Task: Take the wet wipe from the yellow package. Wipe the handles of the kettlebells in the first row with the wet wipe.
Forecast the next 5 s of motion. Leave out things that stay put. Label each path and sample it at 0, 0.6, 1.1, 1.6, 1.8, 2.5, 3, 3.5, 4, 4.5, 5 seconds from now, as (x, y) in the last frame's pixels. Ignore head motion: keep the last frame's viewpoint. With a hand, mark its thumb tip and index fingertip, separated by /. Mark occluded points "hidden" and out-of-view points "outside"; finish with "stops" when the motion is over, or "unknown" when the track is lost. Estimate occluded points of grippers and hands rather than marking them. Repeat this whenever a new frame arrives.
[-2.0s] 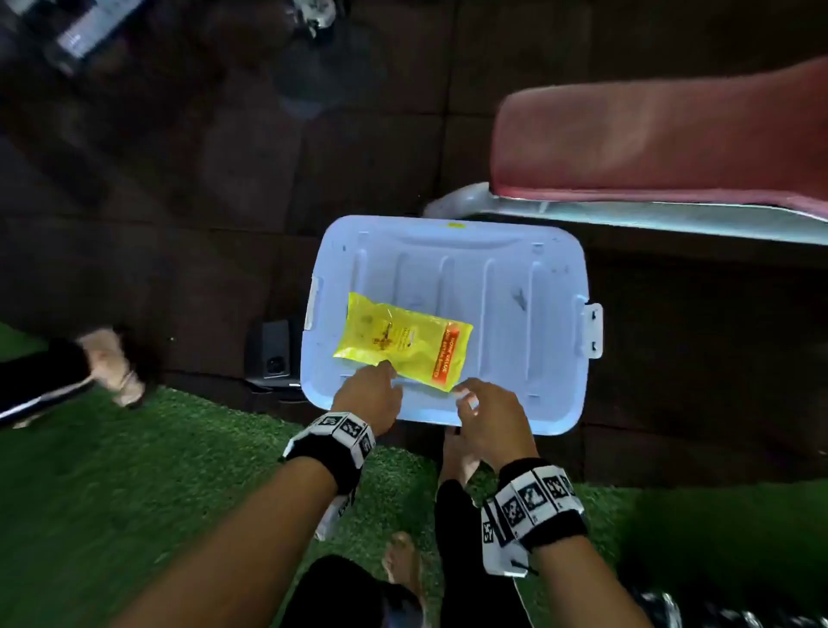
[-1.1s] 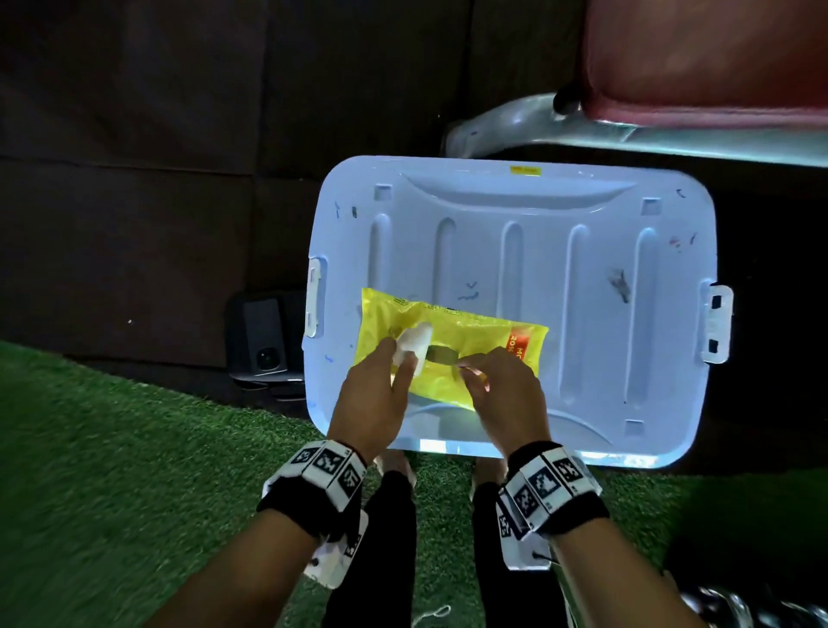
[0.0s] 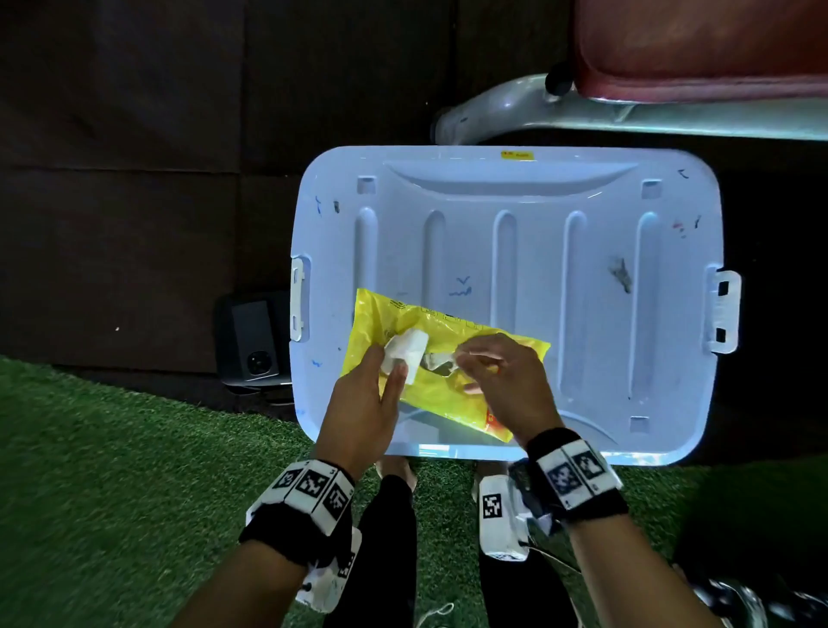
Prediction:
yellow wet wipe package: (442, 361) (448, 361) (458, 362) (480, 386) (480, 386) hidden hidden hidden hidden hidden hidden
white wet wipe: (446, 363) (522, 379) (598, 414) outside outside outside outside outside outside outside outside
small black kettlebell with chrome handle: hidden hidden hidden (737, 619) (737, 619) (737, 619) (738, 616) (730, 606) (725, 605) (721, 597) outside
left hand: (403, 362)/(393, 369) (448, 381)/(439, 356) (492, 390)/(477, 370) outside/(747, 625) outside (698, 571)/(731, 558) (693, 600)/(733, 601) (693, 597)/(727, 594) (693, 598)/(729, 591) (696, 601)/(730, 596) (731, 625)/(725, 620)
right hand: (458, 357)/(459, 356) (491, 379)/(504, 351) (587, 407)/(589, 386) outside outside outside outside outside outside outside outside

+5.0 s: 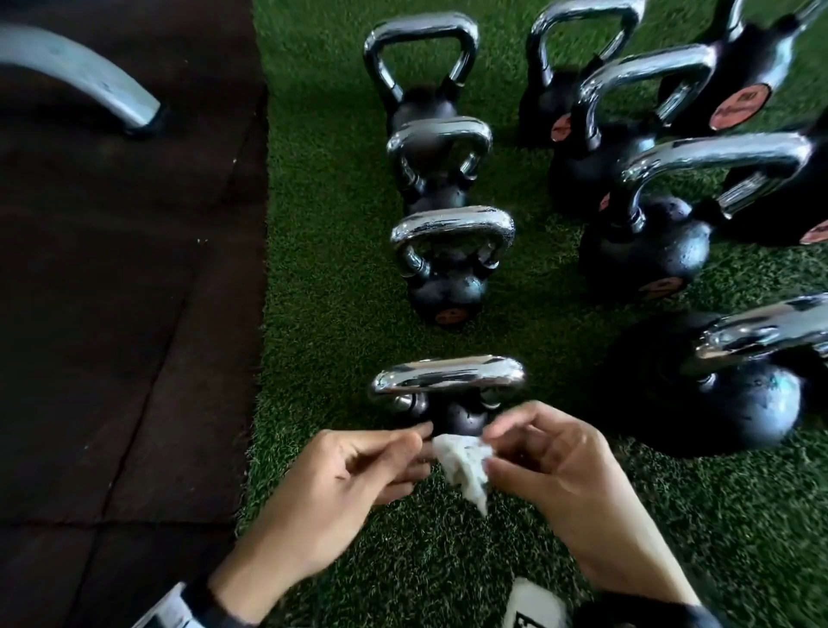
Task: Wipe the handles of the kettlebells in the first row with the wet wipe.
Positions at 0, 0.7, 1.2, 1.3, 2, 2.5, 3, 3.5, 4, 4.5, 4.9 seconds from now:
white wet wipe: (463, 466) (411, 365) (387, 381) (375, 380) (395, 386) (432, 345) (428, 323) (442, 396) (437, 452) (415, 394) (448, 333)
left hand: (415, 446)/(436, 434) (412, 378)/(407, 330) (381, 404)/(378, 348) (367, 398)/(363, 347) (385, 392)/(375, 362) (427, 352)/(425, 322) (430, 325)/(429, 298) (436, 389)/(444, 373) (438, 465)/(445, 437) (405, 405)/(413, 373) (439, 357)/(435, 329)
right hand: (478, 474)/(487, 441) (462, 410)/(485, 372) (461, 402)/(475, 386) (463, 401)/(475, 387) (470, 432)/(484, 421) (447, 389)/(456, 359) (443, 388)/(454, 363) (441, 392)/(450, 370) (446, 390)/(459, 367) (490, 368)/(488, 353) (450, 363)/(457, 320)

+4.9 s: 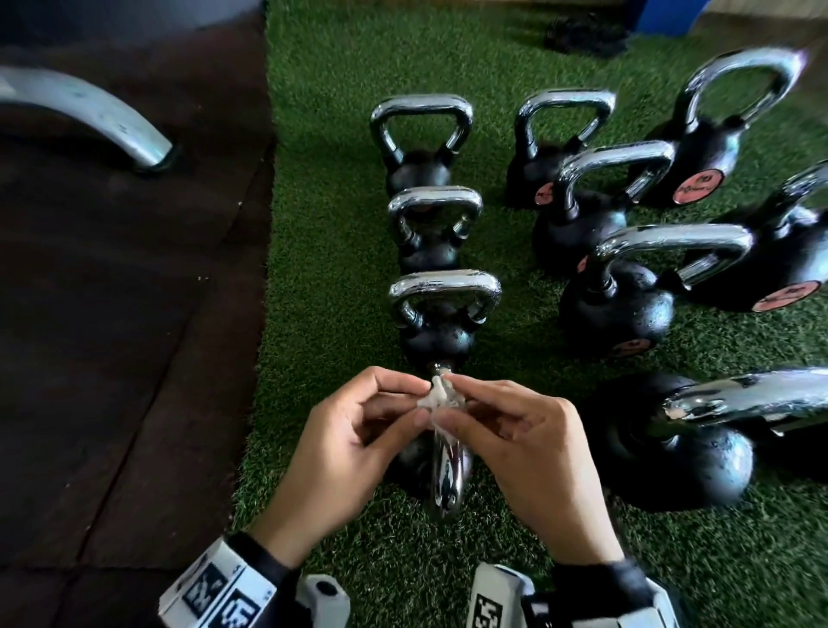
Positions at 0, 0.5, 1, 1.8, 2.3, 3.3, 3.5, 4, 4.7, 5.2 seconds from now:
white wet wipe: (440, 394) (451, 384) (458, 377) (452, 461) (444, 488) (419, 443) (419, 431) (422, 395) (473, 415) (500, 413)
small black kettlebell with chrome handle: (442, 456) (443, 443) (442, 439) (431, 435) (429, 439) (435, 446) (436, 447) (438, 445) (435, 446) (442, 464)
left hand: (430, 416)/(428, 390) (464, 533)/(446, 398) (445, 489)/(433, 397) (452, 482)/(436, 389) (441, 498)/(451, 401) (449, 504)/(462, 421) (454, 496)/(458, 409) (427, 514)/(450, 405) (444, 564)/(406, 389) (410, 478)/(458, 399)
right hand: (441, 422)/(448, 381) (454, 404)/(453, 384) (453, 384)/(450, 362) (447, 479)/(458, 451) (430, 496)/(433, 480) (426, 466)/(416, 450) (430, 453)/(428, 436) (436, 403)/(450, 410) (472, 413)/(485, 407) (503, 406)/(505, 412)

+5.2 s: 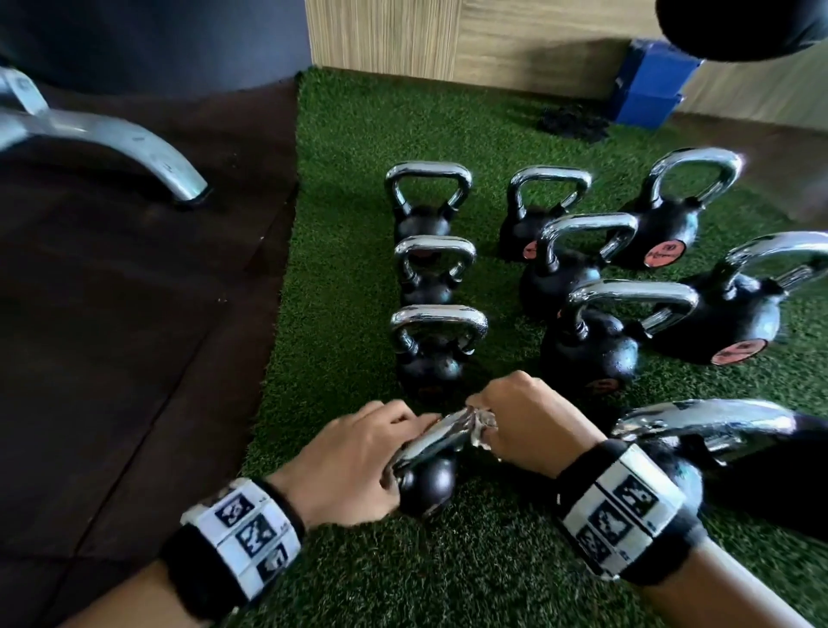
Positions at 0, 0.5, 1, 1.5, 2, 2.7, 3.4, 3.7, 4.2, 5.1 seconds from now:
white wet wipe: (481, 426) (506, 440) (512, 340) (457, 310) (443, 309) (470, 317) (471, 361) (474, 357) (442, 280) (417, 306)
small black kettlebell with chrome handle: (435, 348) (435, 348) (435, 348) (429, 342) (427, 344) (433, 344) (435, 352) (435, 350) (433, 316) (439, 332)
left hand: (400, 480)/(446, 410) (366, 452)/(423, 402) (341, 381)/(356, 358) (428, 377)/(427, 330) (434, 375)/(434, 336) (436, 375)/(435, 338) (435, 375)/(437, 331) (423, 383)/(435, 337) (430, 254)/(450, 265) (411, 308)/(422, 291)
right hand: (484, 420)/(486, 426) (509, 432)/(500, 424) (526, 344)/(507, 327) (465, 321)/(452, 303) (443, 310)/(434, 296) (481, 317)/(470, 298) (480, 357)/(479, 343) (481, 353)/(479, 341) (446, 286)/(467, 261) (447, 360)/(465, 354)

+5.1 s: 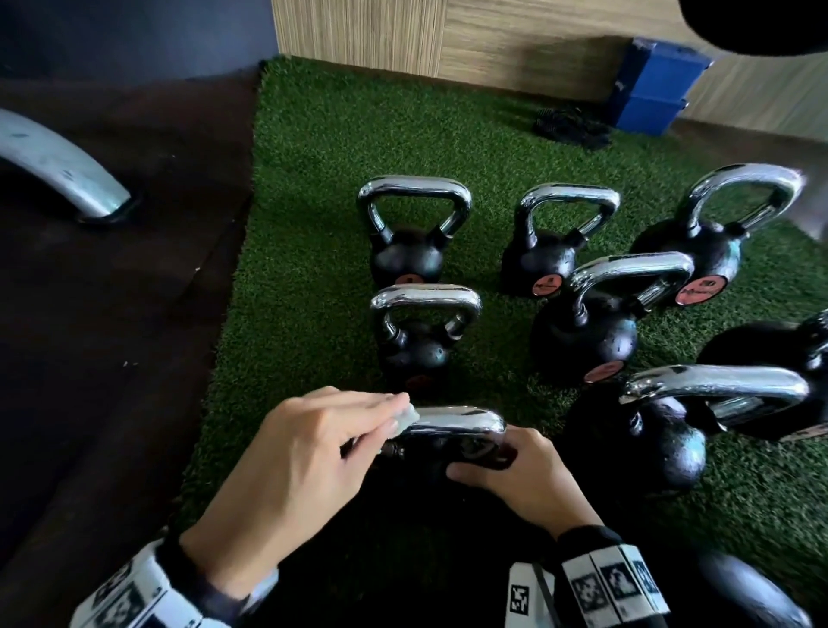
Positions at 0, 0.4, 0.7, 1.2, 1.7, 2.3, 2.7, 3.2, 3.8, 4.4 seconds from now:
white wet wipe: (404, 420) (361, 441) (361, 454) (371, 445) (417, 405) (435, 381) (428, 448) (421, 501) (410, 444) (452, 391)
left hand: (393, 423)/(410, 395) (353, 452)/(357, 417) (355, 457)/(361, 428) (370, 428)/(374, 425) (418, 403)/(419, 391) (435, 388)/(432, 369) (431, 452)/(435, 443) (427, 509)/(431, 488) (412, 451)/(408, 424) (432, 392)/(442, 378)
right hand: (447, 475)/(470, 457) (446, 475)/(463, 451) (448, 475)/(464, 447) (461, 501)/(482, 476) (455, 465)/(450, 440) (449, 470)/(440, 452) (445, 465)/(431, 446) (442, 469)/(430, 454) (473, 426)/(469, 403) (467, 403)/(465, 377)

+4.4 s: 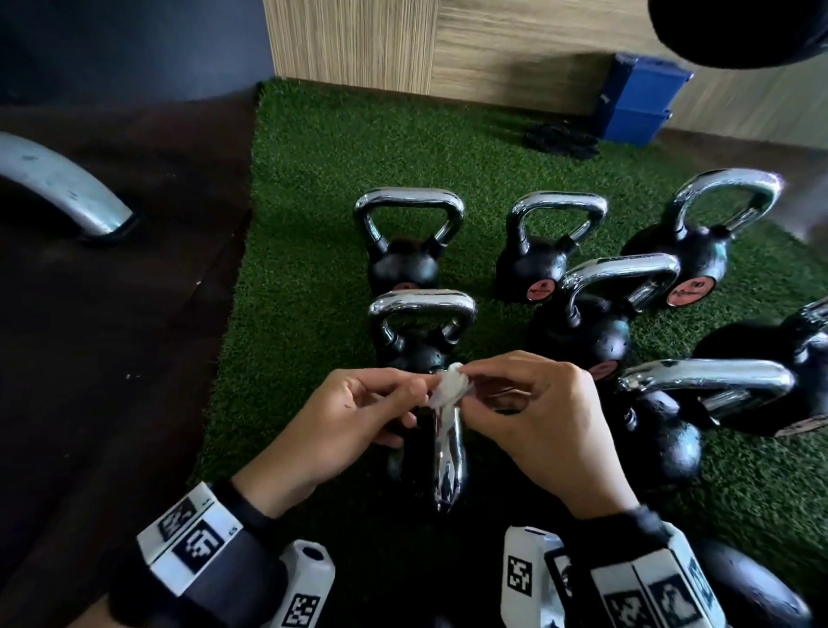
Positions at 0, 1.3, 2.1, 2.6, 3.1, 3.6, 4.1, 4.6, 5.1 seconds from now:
white wet wipe: (448, 388) (454, 385) (412, 472) (427, 474) (427, 488) (441, 472) (422, 410) (429, 395) (461, 433)
small black kettlebell with chrome handle: (441, 451) (429, 435) (412, 417) (416, 427) (425, 441) (428, 444) stops
left hand: (429, 390)/(438, 377) (432, 504)/(434, 375) (420, 488)/(431, 418) (419, 490)/(423, 465) (415, 511)/(443, 397) (419, 514)/(450, 406) (420, 514)/(450, 401) (421, 516)/(437, 394) (436, 552)/(427, 377)
right hand: (463, 400)/(460, 375) (464, 394)/(454, 366) (411, 466)/(426, 446) (426, 455)/(418, 448) (431, 472)/(408, 472) (424, 469)/(413, 441) (425, 434)/(448, 419) (441, 410)/(456, 415) (462, 441)/(465, 431)

